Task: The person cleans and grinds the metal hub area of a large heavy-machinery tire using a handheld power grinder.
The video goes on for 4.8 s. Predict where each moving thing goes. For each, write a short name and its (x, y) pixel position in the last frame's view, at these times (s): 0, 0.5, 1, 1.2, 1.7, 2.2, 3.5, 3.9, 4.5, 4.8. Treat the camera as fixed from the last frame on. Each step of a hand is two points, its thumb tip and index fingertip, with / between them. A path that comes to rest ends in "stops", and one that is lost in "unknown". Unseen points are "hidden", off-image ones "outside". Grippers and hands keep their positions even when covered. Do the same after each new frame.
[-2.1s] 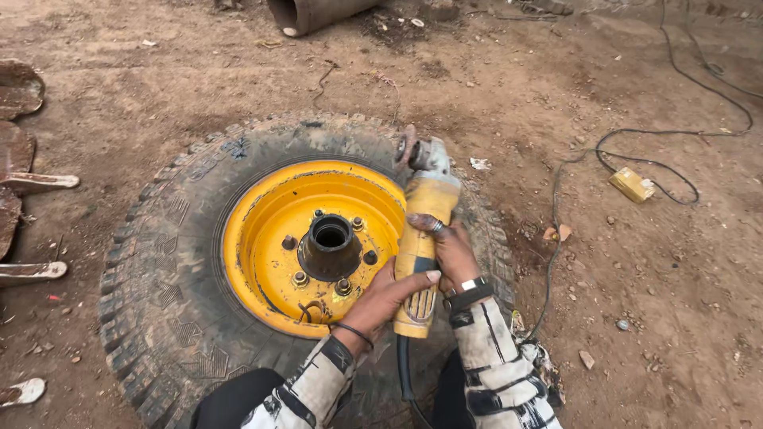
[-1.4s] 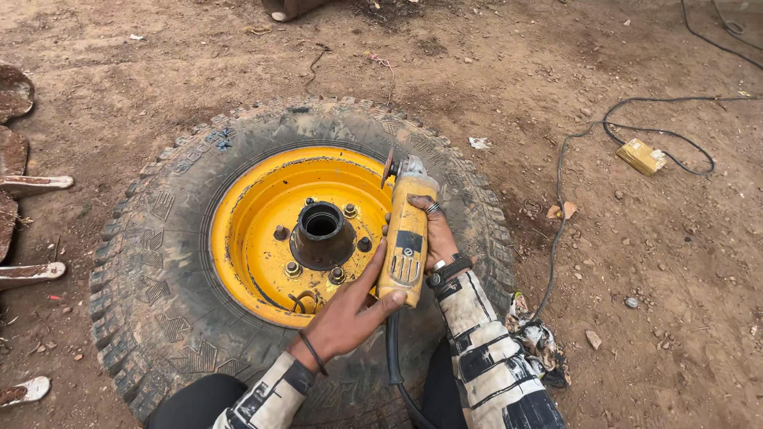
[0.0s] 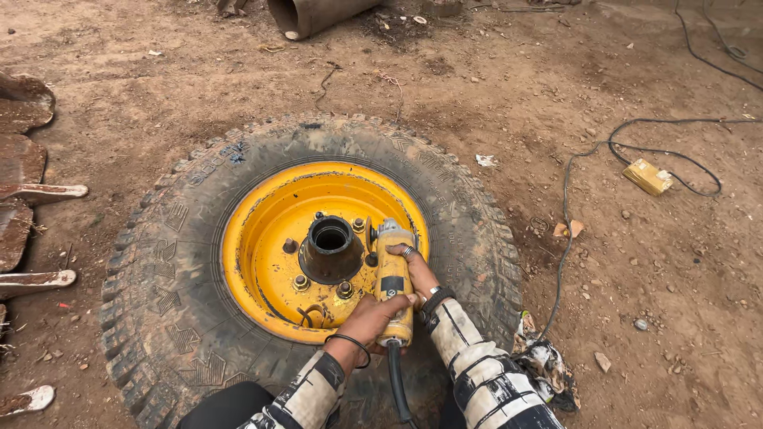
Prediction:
yellow angle grinder: (393, 276) (381, 281) (380, 276) (382, 270) (385, 256) (385, 255) (390, 270) (380, 282) stops
left hand: (412, 297)/(407, 307) (399, 292)/(374, 287) (397, 285)/(376, 277) (397, 278)/(376, 274) (399, 258)/(386, 257) (400, 257)/(389, 259) (404, 273)/(391, 273) (395, 289)/(380, 286) (385, 291)/(366, 281) (390, 293)/(371, 282)
right hand: (390, 248)/(382, 254) (379, 255)/(371, 261) (379, 250)/(370, 257) (377, 244)/(369, 251) (376, 232)/(369, 242) (375, 232)/(369, 239) (378, 244)/(373, 254) (375, 257)/(367, 265) stops

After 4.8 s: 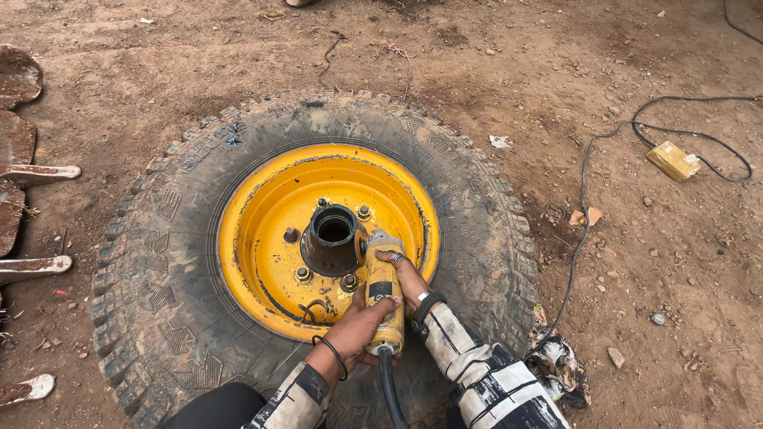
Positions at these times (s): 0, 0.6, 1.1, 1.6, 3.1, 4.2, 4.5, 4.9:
yellow angle grinder: (383, 284) (383, 279) (386, 278) (386, 278) (387, 283) (383, 275) (386, 277) (392, 270)
left hand: (396, 301)/(376, 285) (398, 293)/(377, 281) (401, 289)/(382, 279) (401, 289)/(383, 277) (401, 296)/(386, 286) (413, 311)/(405, 298) (415, 313)/(409, 303) (415, 305)/(407, 297)
right hand: (381, 253)/(372, 259) (380, 248)/(373, 257) (382, 247)/(375, 251) (382, 245)/(374, 250) (381, 252)/(374, 258) (363, 274)/(399, 238) (366, 273)/(400, 237) (371, 265)/(414, 233)

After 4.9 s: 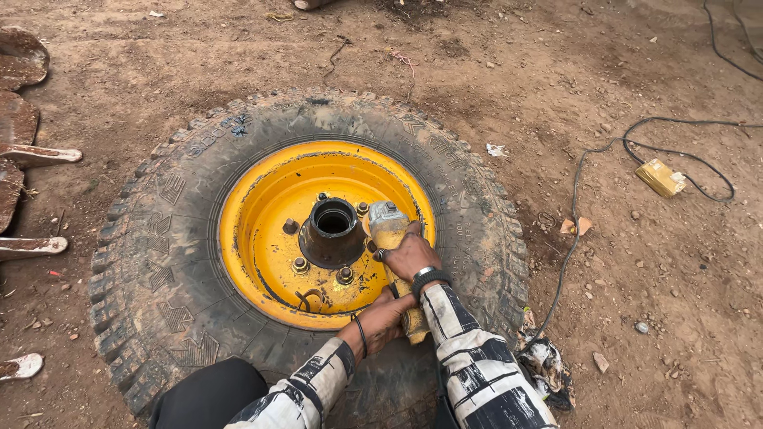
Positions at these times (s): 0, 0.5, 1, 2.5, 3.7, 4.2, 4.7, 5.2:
yellow angle grinder: (397, 262) (391, 267) (401, 271) (391, 272) (390, 272) (397, 265) (392, 280) (384, 278)
left hand: (418, 296)/(409, 290) (416, 301)/(407, 297) (425, 309)/(415, 303) (422, 307)/(418, 306) (424, 306)/(416, 304) (423, 299)/(413, 297) (410, 296)/(385, 298) (401, 294)/(370, 296)
right hand: (378, 256)/(420, 229) (372, 262)/(409, 231) (380, 263)/(426, 231) (371, 269)/(405, 235) (371, 270)/(405, 235) (377, 261)/(415, 230) (387, 253)/(383, 256) (384, 249)/(374, 254)

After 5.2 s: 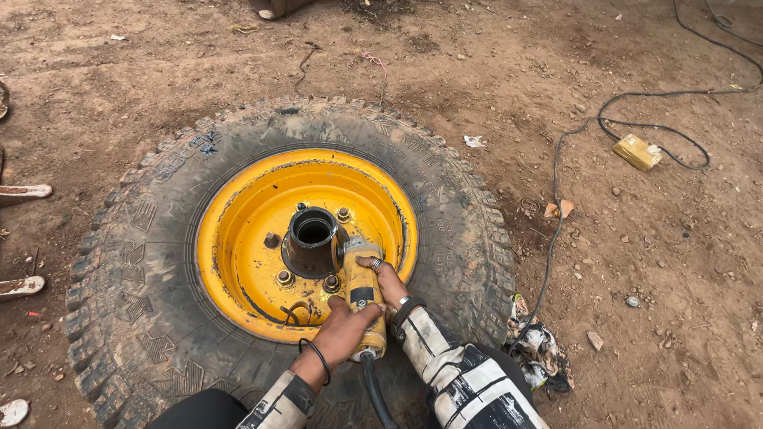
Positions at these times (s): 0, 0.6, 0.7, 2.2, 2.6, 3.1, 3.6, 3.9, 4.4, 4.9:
yellow angle grinder: (362, 290) (363, 287) (364, 286) (366, 277) (366, 273) (372, 269) (364, 283) (356, 292) (375, 267) (377, 266)
left hand: (378, 305)/(350, 310) (376, 301)/(351, 306) (376, 301)/(352, 305) (378, 291)/(353, 296) (377, 286)/(354, 293) (385, 278)/(361, 282) (344, 271)/(324, 301) (309, 328)/(290, 335) (364, 268)/(386, 285) (389, 258)/(399, 279)
right hand: (360, 259)/(350, 266) (362, 257)/(352, 265) (363, 256)/(353, 263) (364, 246)/(354, 254) (363, 245)/(354, 251) (367, 240)/(359, 247) (354, 255)/(346, 266) (320, 265)/(314, 269) (369, 238)/(358, 247) (371, 234)/(361, 240)

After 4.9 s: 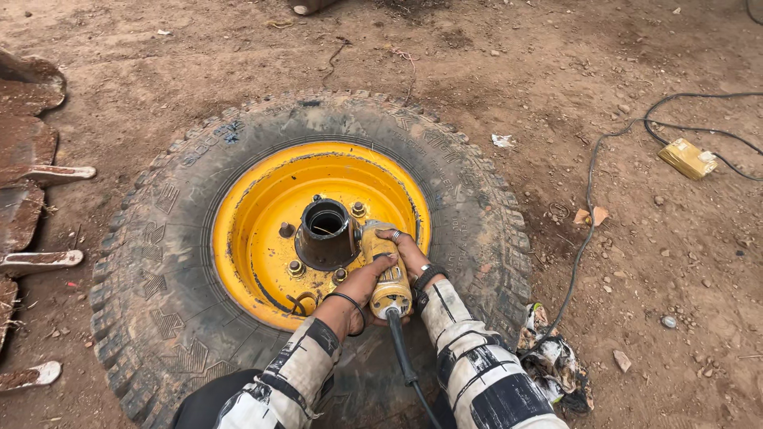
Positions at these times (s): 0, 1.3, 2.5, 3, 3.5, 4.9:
yellow angle grinder: (384, 263) (390, 246) stops
left hand: (394, 256)/(404, 278) (395, 236)/(413, 249) (395, 237)/(412, 249) (394, 239)/(411, 250) (393, 240)/(410, 250) (388, 247)/(406, 255)

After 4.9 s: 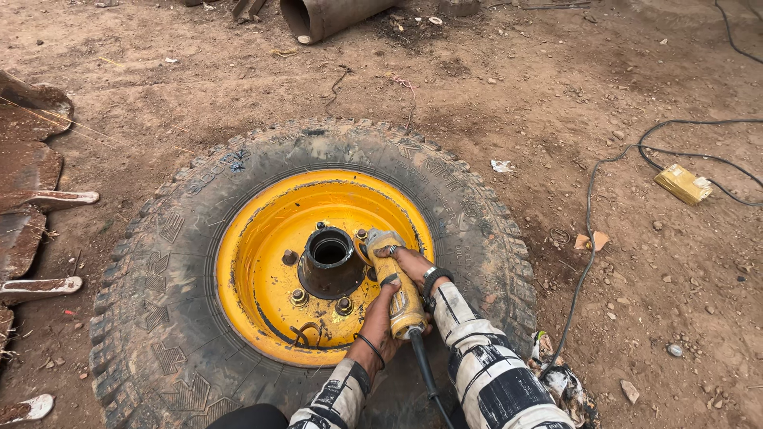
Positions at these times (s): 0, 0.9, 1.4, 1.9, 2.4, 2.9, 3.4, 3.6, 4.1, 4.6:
left hand: (394, 282)/(412, 289) (409, 283)/(414, 293) stops

